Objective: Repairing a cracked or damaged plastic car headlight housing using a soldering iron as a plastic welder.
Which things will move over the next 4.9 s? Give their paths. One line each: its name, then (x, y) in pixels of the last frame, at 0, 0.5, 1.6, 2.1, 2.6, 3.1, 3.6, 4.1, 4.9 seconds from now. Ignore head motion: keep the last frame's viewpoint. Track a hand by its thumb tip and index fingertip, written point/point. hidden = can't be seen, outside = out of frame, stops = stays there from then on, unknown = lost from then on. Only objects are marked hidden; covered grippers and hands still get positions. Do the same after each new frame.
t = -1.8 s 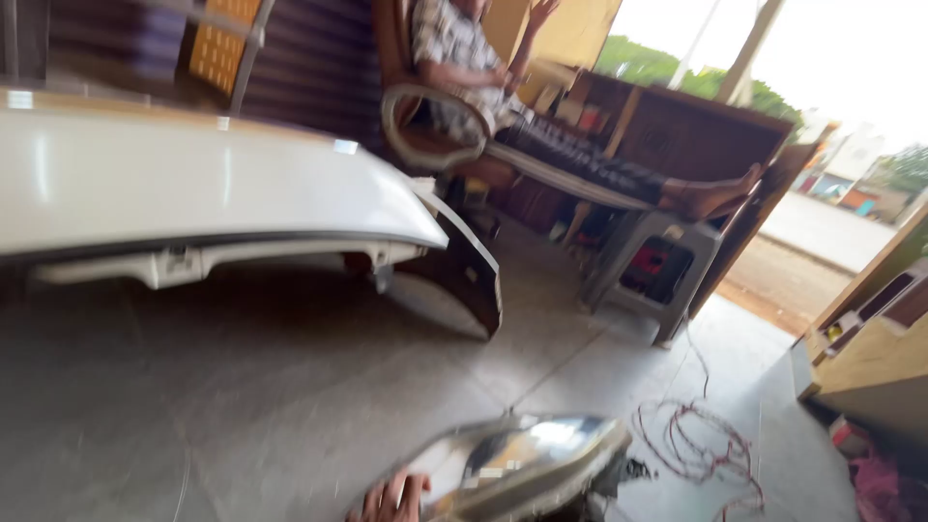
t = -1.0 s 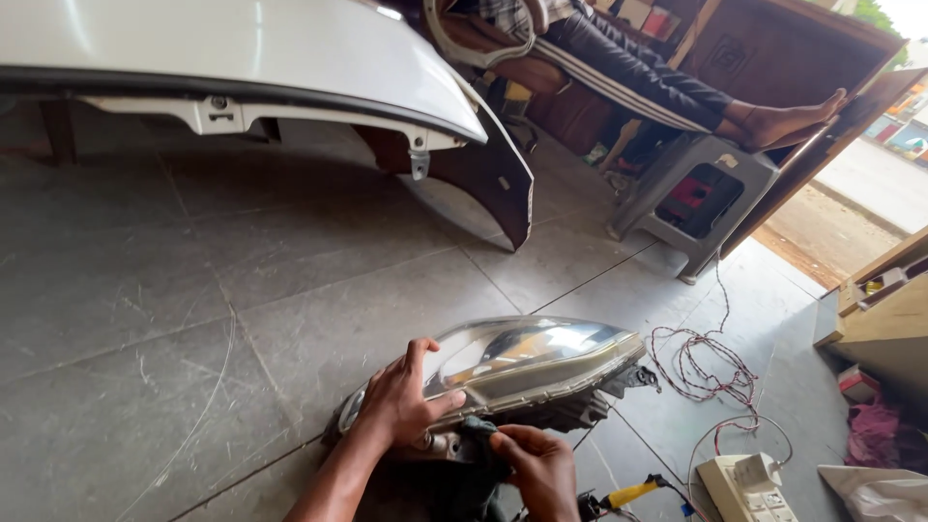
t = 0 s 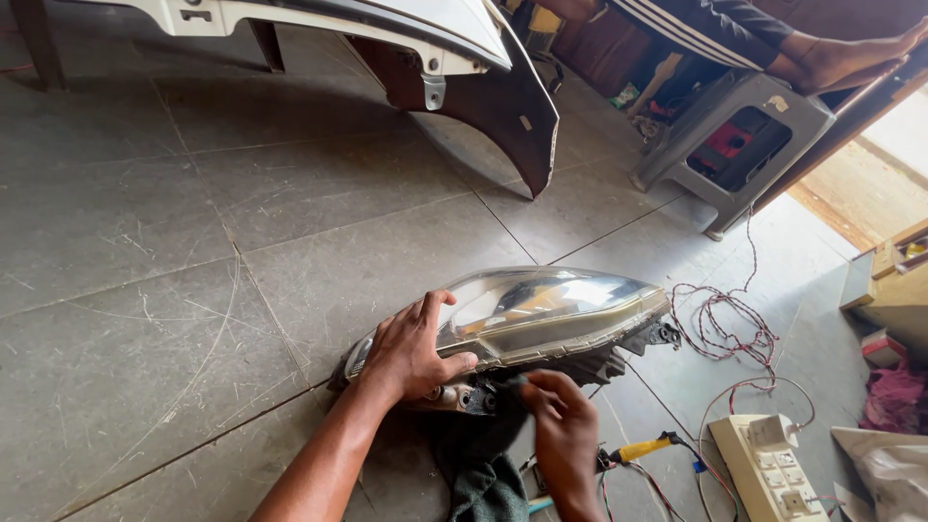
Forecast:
green cloth rag: (478, 464) (471, 465) (514, 438) (303, 352) (222, 441) stops
teal-handled tin snips: (539, 503) (539, 503) (539, 503) (539, 503) (539, 503) outside outside (508, 517) (502, 489)
left hand: (471, 364)/(447, 298) (474, 379)/(453, 293) (456, 322)/(436, 309) (284, 459)/(303, 392) (408, 494)/(407, 460) (426, 467)/(435, 448) (429, 479)/(415, 464) (399, 454)/(396, 436) (400, 448)/(401, 437)
right hand: (526, 387)/(523, 381) (486, 385)/(494, 367) (574, 390)/(557, 397) (695, 392)/(657, 380) (540, 502)/(530, 469) outside/(478, 516) outside/(537, 475) (492, 487)/(507, 462) (497, 461)/(510, 443)

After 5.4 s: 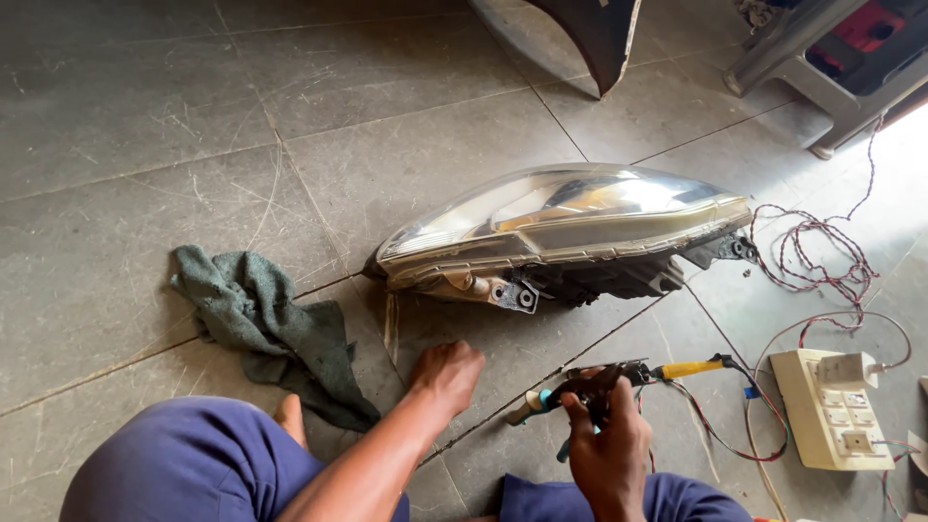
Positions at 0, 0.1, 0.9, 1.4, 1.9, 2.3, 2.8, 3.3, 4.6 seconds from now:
teal-handled tin snips: (568, 397) (580, 400) (570, 391) (565, 381) (526, 407) (524, 388) (532, 371) (542, 370) (547, 372)
small wavy metal staple: (470, 369) (470, 369) (470, 369) (481, 342) (495, 308) (509, 274) hidden hidden (535, 275)
left hand: (453, 377)/(459, 379) (454, 384)/(462, 385) (432, 373)/(440, 368) (452, 382)/(460, 372) (444, 382)/(450, 380) (499, 280)/(504, 278) (510, 270)/(514, 274) (513, 275)/(514, 270) (509, 281)/(508, 273)
right hand: (569, 396)/(590, 377) (568, 401)/(589, 382) (542, 387)/(560, 370) (561, 377)/(579, 358) (525, 388)/(528, 385) (521, 380)/(521, 380) (518, 373)/(516, 370) (519, 368)/(515, 367) (524, 363)/(520, 360)

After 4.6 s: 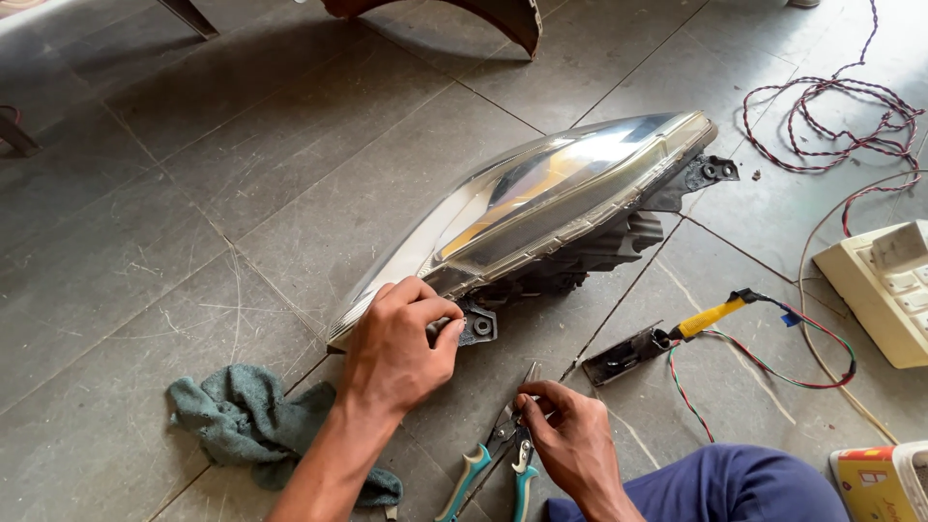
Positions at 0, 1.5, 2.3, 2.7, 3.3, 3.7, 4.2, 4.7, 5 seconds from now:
yellow soldering iron: (709, 316) (709, 316) (709, 316) (709, 316) (709, 316) (725, 328) (786, 313) (627, 303) (614, 306)
small wavy metal staple: (464, 323) (460, 321) (458, 321) (457, 321) (451, 340) stops
left hand: (459, 326)/(457, 318) (456, 325)/(455, 315) (455, 323)/(453, 318) (449, 318)/(449, 310) (414, 305)/(415, 295) (343, 277)/(339, 275) (373, 328)/(354, 304) (437, 393)/(404, 270) (438, 388)/(405, 268)
right hand: (523, 398)/(523, 392) (522, 398)/(523, 394) (522, 397)/(523, 392) (524, 396)/(524, 393) (623, 358)/(618, 360) (720, 319)/(722, 336) (794, 299)/(767, 293) (615, 292)/(604, 294) (600, 294)/(587, 298)

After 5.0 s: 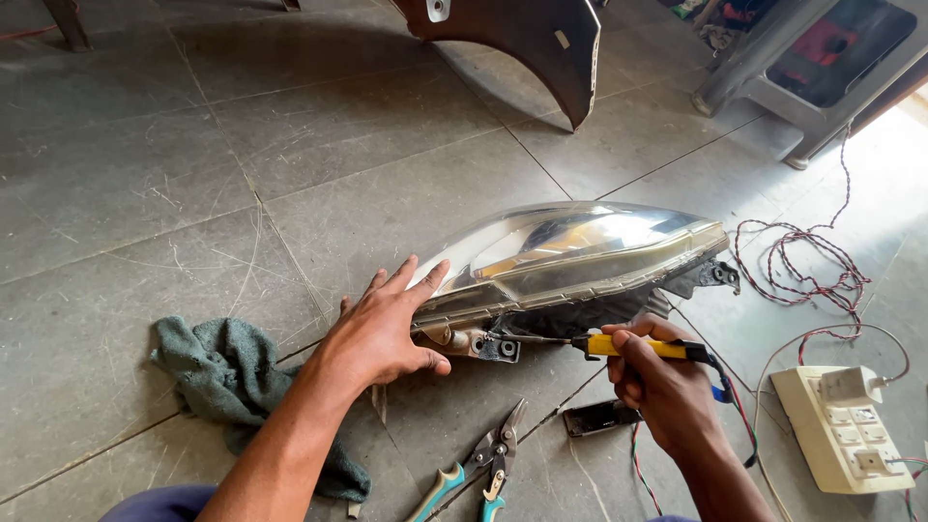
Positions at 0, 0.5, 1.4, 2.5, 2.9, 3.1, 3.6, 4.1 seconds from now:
yellow soldering iron: (631, 347) (624, 349) (615, 338) (610, 329) (611, 327) (613, 329) stops
left hand: (449, 380)/(444, 262) (438, 381)/(443, 258) (436, 386)/(446, 252) (437, 376)/(441, 249) stops
right hand: (619, 333)/(603, 334) (607, 339)/(596, 340) (600, 331)/(593, 337) stops

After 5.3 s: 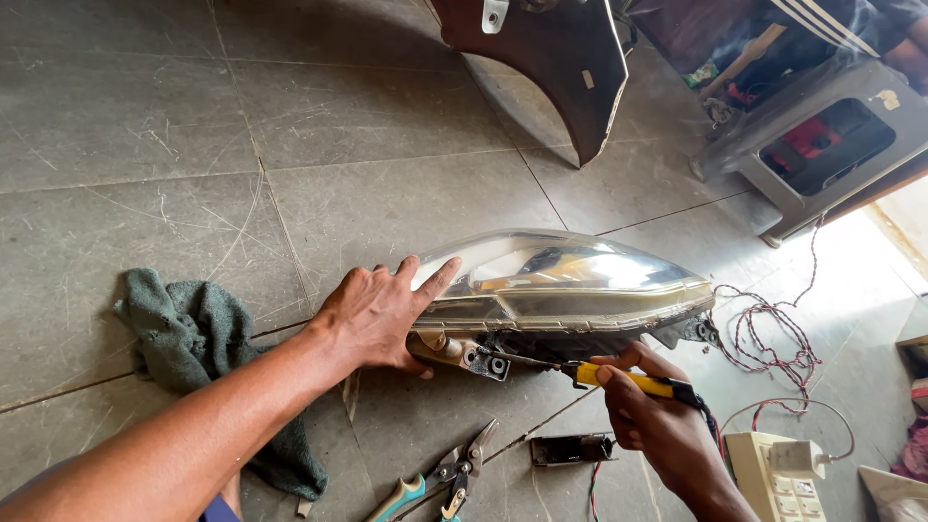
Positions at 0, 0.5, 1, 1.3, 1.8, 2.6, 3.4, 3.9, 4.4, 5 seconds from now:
right hand: (604, 370)/(590, 363) (604, 368)/(589, 360) (607, 369)/(602, 378) (602, 364)/(592, 370) stops

